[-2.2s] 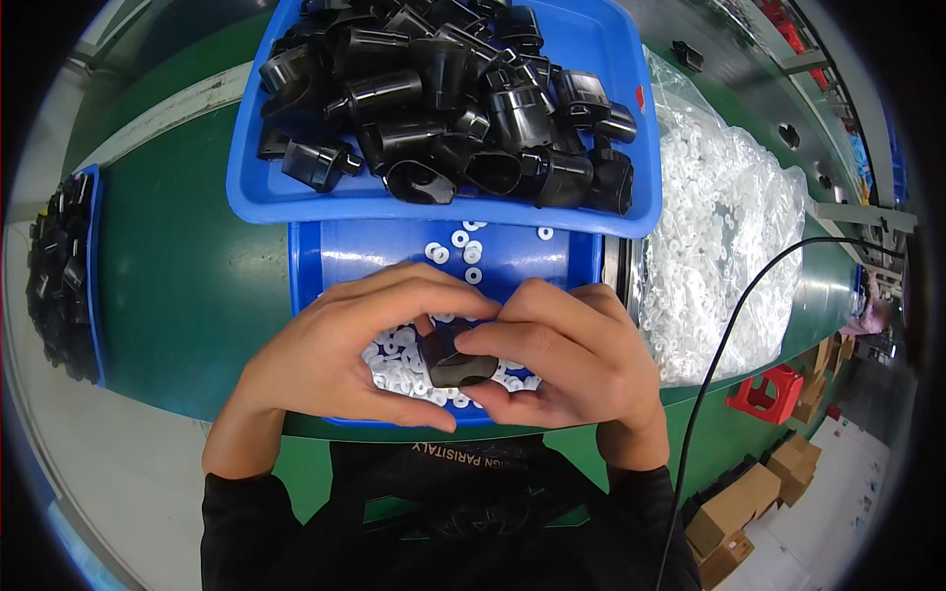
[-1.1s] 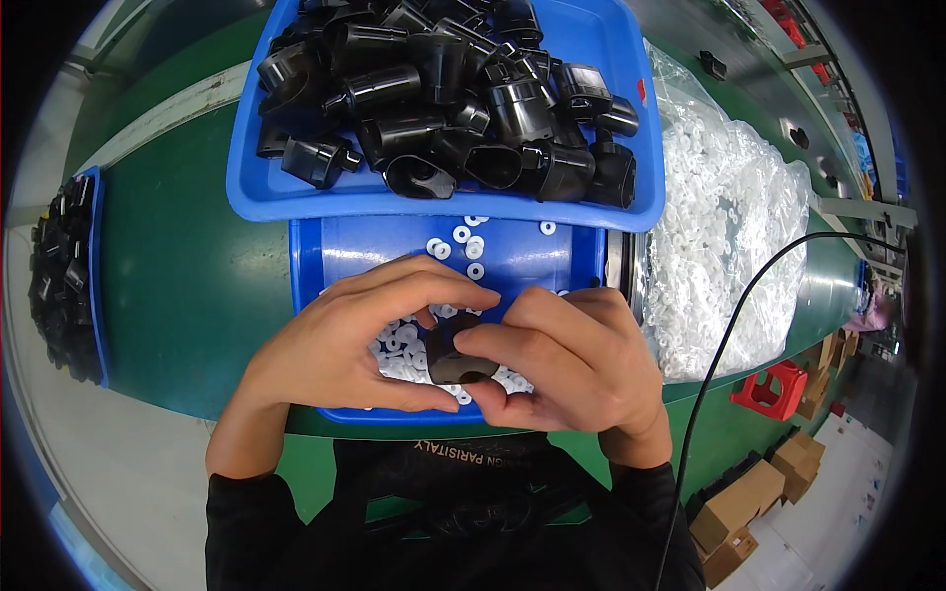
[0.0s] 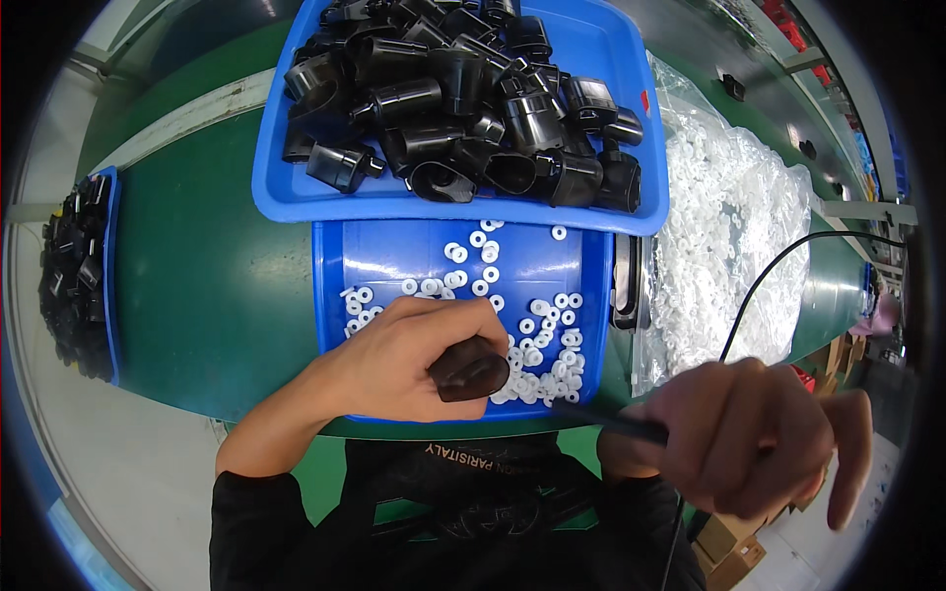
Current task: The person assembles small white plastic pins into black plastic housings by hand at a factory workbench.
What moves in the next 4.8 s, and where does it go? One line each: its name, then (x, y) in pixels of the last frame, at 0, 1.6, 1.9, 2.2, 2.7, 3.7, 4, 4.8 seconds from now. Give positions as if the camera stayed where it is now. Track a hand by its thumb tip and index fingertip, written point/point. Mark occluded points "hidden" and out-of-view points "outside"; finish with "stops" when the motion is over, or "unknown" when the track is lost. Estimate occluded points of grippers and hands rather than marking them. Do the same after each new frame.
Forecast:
black plastic housing: (470, 371) (456, 367) (464, 376) (458, 378) (462, 373) (396, 330) (712, 7) (642, 25)
thin black rod tool: (621, 424) (536, 420) (589, 464) (545, 457) (561, 444) (580, 285) (532, 281) (522, 277)
left hand: (482, 390)/(492, 359) (486, 400)/(499, 355) (470, 403)/(489, 360) (477, 403)/(489, 364) (470, 400)/(479, 359) (422, 344)/(422, 304) (669, 20)/outside (642, 41)/outside
right hand: (815, 491)/(789, 509) (666, 441)/(492, 338) (722, 473)/(531, 393) (647, 480)/(458, 418) (693, 471)/(491, 424) (485, 305)/(465, 248) (456, 306)/(463, 294) (410, 309)/(416, 295)

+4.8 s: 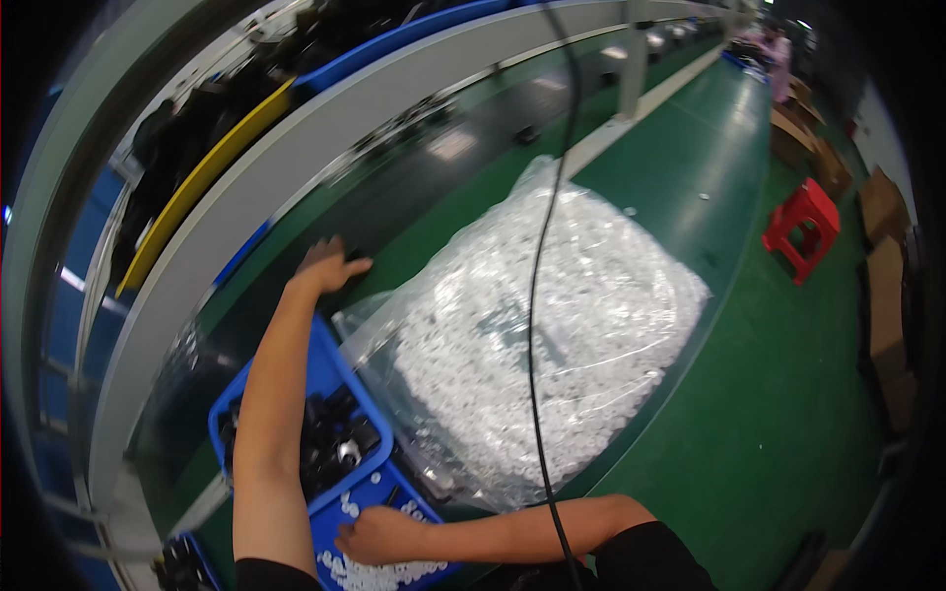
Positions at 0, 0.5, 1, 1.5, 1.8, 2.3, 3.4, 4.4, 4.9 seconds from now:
black plastic housing: (352, 257) (343, 292) stops
black plastic housing: hidden (318, 405) (298, 539) (335, 557) (340, 563) (341, 559) (362, 571) (360, 571) (350, 567)
thin black rod tool: (403, 498) (396, 500) (391, 499) (381, 542) (384, 544) (388, 547) (302, 581) (292, 587) (266, 582)
left hand: (369, 259)/(339, 242) (338, 425)/(322, 387) (322, 560)/(288, 511) (364, 574)/(323, 526) (367, 582)/(325, 532) (371, 581)/(329, 518) (389, 581)/(374, 556) (386, 579)/(367, 557) (389, 578)/(365, 553)
right hand: (359, 547)/(359, 539) (365, 543)/(366, 536) (371, 548)/(361, 544) (370, 562)/(341, 547) (377, 568)/(342, 544) (379, 570)/(344, 546) (319, 587)/(286, 574) outside/(284, 579) (274, 588)/(258, 570)

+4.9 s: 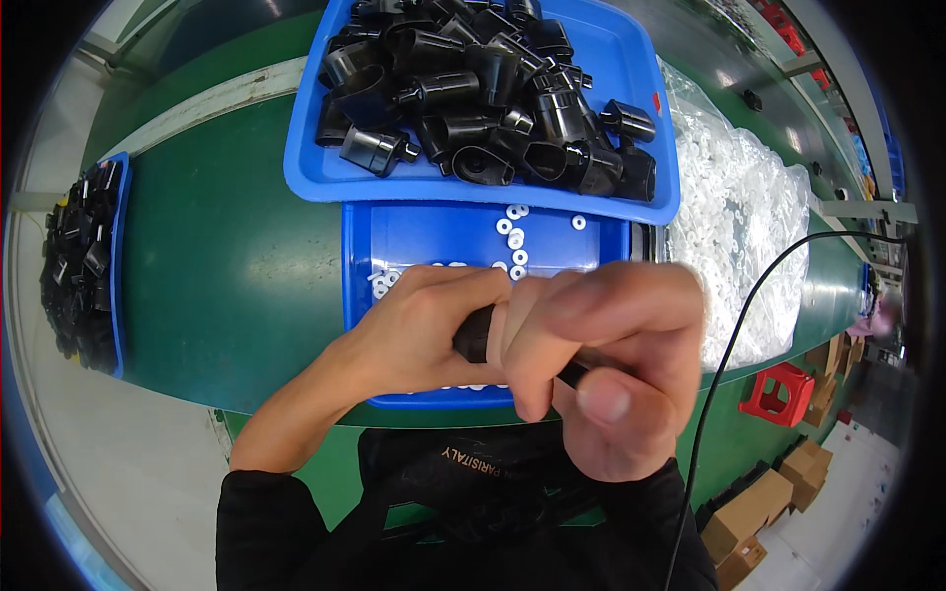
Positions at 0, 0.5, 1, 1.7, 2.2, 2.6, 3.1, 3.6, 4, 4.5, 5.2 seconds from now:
black plastic housing: (475, 335) (487, 347) (494, 363) (472, 344) (473, 387) (461, 385) (474, 383) (475, 333) (547, 159) (684, 21) (724, 84)
thin black rod tool: (569, 371) (533, 346) (519, 376) (617, 405) (658, 415) (646, 410) (626, 402) (603, 392) (550, 302) (529, 269) (544, 264)
left hand: (517, 379)/(506, 320) (507, 378)/(505, 332) (507, 392)/(509, 346) (502, 370)/(496, 330) (498, 390)/(495, 347) (501, 403)/(489, 349) (504, 406)/(499, 349) (494, 353)/(481, 299) (489, 220)/(448, 101) (665, 42)/(657, 9) (655, 100)/(635, 70)
right hand: (647, 409)/(562, 314) (682, 430)/(591, 442) (648, 476)/(571, 461) (622, 446)/(517, 433) (797, 494)/(776, 494) (636, 582)/(595, 563) (699, 510)/(606, 506) (798, 444)/(693, 480) (531, 303)/(531, 287) (452, 304)/(456, 288) (467, 314)/(474, 306)

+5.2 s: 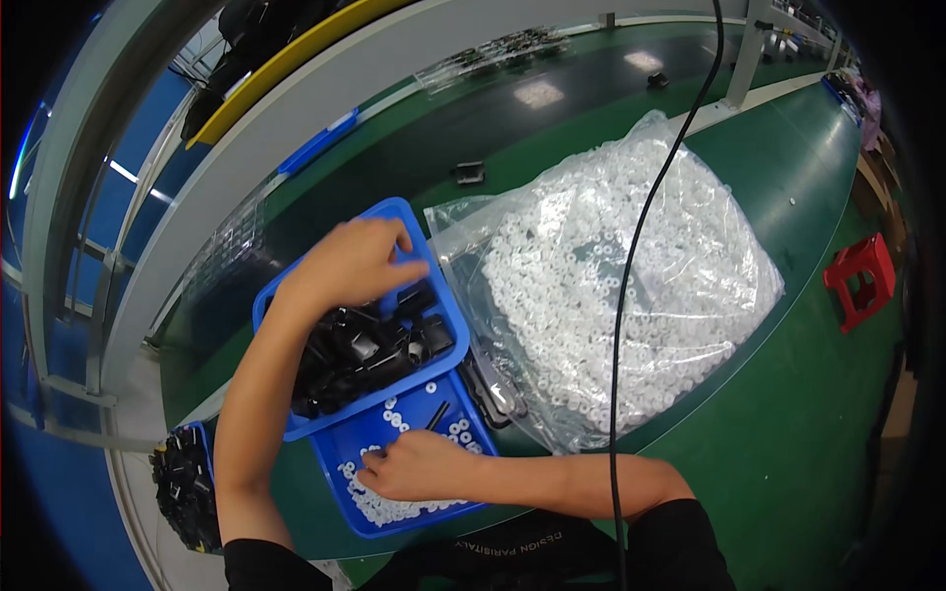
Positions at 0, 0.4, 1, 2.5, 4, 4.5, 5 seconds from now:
black plastic housing: (417, 300) (383, 294) (367, 485) (397, 493) (404, 493) (401, 493) (410, 492)
thin black rod tool: (432, 424) (438, 426) (425, 475) (331, 499) (308, 495) (322, 508) (309, 507)
left hand: (415, 266)/(398, 250) (389, 326)/(390, 277) (385, 502)/(345, 465) (417, 498)/(398, 482) (421, 503)/(408, 479) (408, 500)/(388, 478) (417, 495)/(405, 474)
right hand: (385, 478)/(387, 472) (399, 480)/(396, 472) (403, 511)/(377, 483) (338, 515)/(289, 507) (309, 506)/(305, 486) (333, 527)/(308, 517) (311, 500)/(301, 503)

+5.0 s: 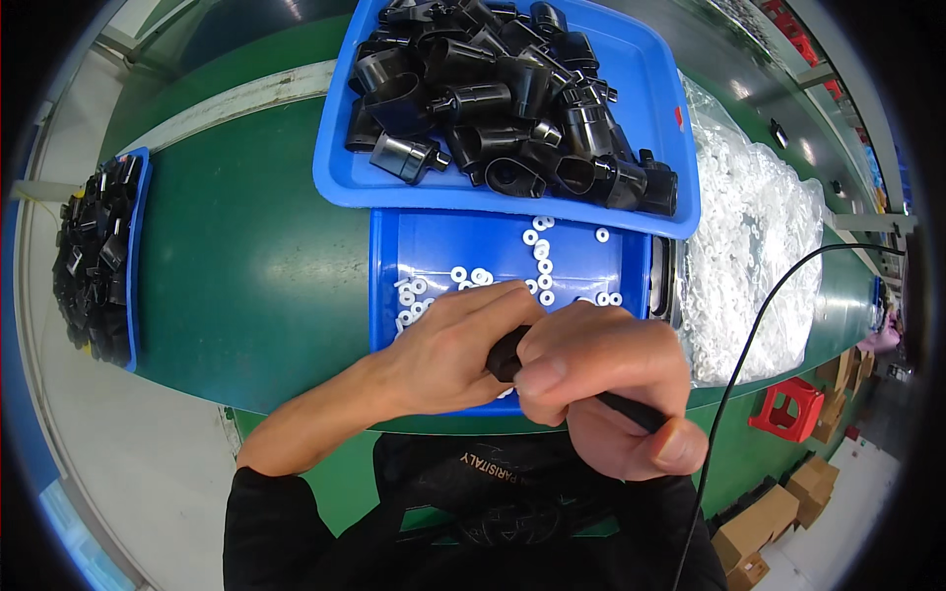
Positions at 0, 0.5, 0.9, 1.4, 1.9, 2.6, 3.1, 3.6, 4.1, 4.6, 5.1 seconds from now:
black plastic housing: (508, 355) (512, 356) (509, 354) (492, 353) (471, 360) (494, 354) (468, 360) (475, 329) (798, 86) (681, 49) (749, 100)
thin black rod tool: (609, 399) (631, 397) (616, 389) (612, 380) (599, 385) (589, 376) (699, 383) (626, 399) (590, 293) (547, 269) (582, 261)
left hand: (528, 365)/(539, 332) (524, 367)/(539, 329) (525, 367)/(535, 330) (520, 371)/(528, 338) (515, 366)/(522, 331) (513, 365)/(531, 320) (516, 364)/(501, 343) (505, 348)/(489, 294) (676, 78)/(690, 13) (652, 56)/(640, 40) (613, 103)/(636, 77)
right hand: (786, 402)/(678, 399) (741, 423)/(621, 403) (710, 406)/(564, 362) (721, 415)/(521, 346) (680, 434)/(500, 296) (619, 448)/(527, 320) (683, 480)/(651, 423) (594, 362)/(575, 331) (521, 324)/(528, 313) (474, 309)/(484, 302) (504, 307)/(516, 298)

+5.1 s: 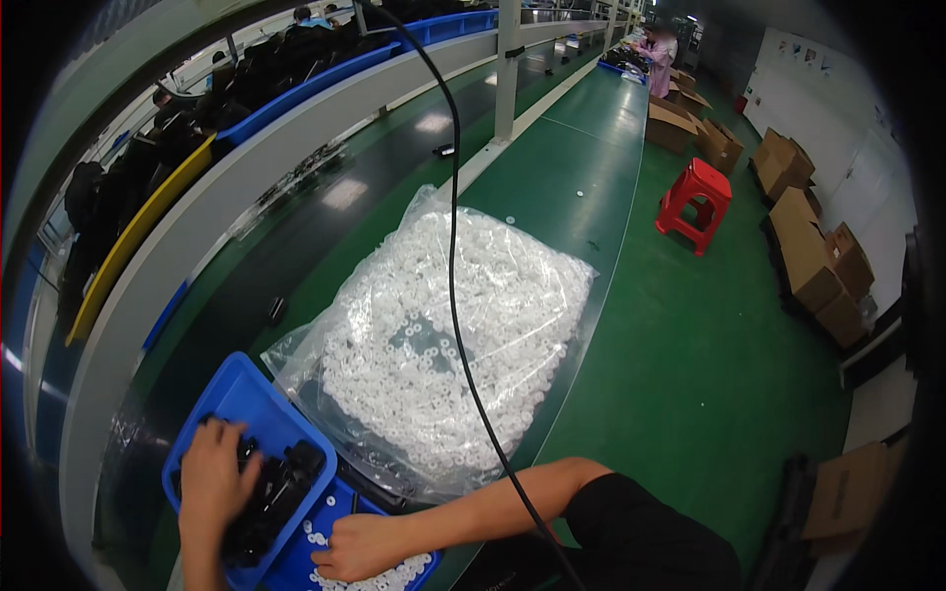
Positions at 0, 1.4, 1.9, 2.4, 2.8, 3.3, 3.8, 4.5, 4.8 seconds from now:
black plastic housing: hidden (285, 543) (340, 570) (357, 580) (352, 582) outside (367, 586) (355, 589) outside
thin black rod tool: (355, 507) (376, 544) (363, 557) (375, 576) (370, 576) (370, 590) (375, 582) (286, 576) (289, 585)
left hand: (251, 454)/(241, 427) (296, 565)/(261, 539) (345, 588)/(315, 561) (366, 590)/(329, 563) (367, 588)/(326, 565) (374, 589)/(314, 558) (377, 590)/(334, 566) (371, 590)/(337, 572) (357, 588)/(341, 581)
right hand: (344, 570)/(345, 560) (359, 549)/(341, 551) (350, 577)/(326, 563) outside/(330, 581) outside/(326, 579) outside/(315, 585) (361, 589)/(324, 577) (296, 572)/(273, 557) (335, 519)/(224, 537)

